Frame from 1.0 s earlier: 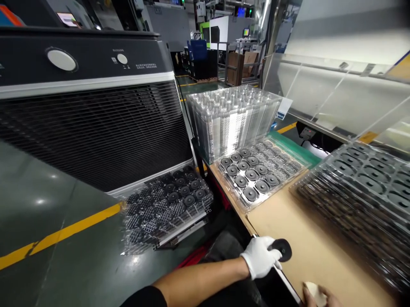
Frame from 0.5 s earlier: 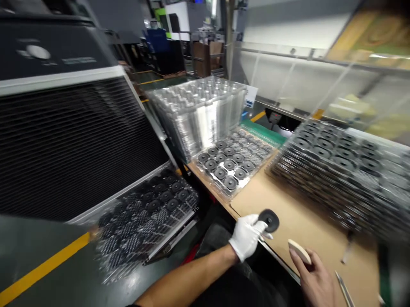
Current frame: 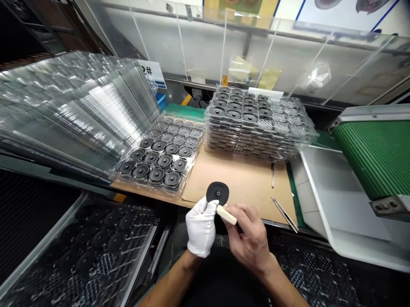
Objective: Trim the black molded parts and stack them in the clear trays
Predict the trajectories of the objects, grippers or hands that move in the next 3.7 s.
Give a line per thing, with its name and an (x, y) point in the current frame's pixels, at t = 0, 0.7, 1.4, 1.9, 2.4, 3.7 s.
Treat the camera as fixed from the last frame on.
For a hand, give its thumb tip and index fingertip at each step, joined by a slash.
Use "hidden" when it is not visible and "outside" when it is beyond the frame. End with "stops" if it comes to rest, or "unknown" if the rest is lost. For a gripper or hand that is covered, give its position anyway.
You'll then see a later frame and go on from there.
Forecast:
black molded disc: (218, 194) (223, 199) (225, 205) (232, 222) (232, 226) (223, 192)
cream-colored deburring pad: (227, 215) (238, 207) (241, 205) (233, 211) (236, 215) (233, 213)
left hand: (217, 199)/(219, 201) (220, 202)/(222, 211) (222, 207)/(225, 203) (224, 212)/(233, 213) (227, 213)/(234, 220) (220, 198)/(222, 199)
right hand: (232, 218)/(225, 207) (240, 208)/(235, 203) (241, 207)/(237, 203) (235, 213)/(229, 210) (241, 216)/(232, 213) (237, 217)/(231, 206)

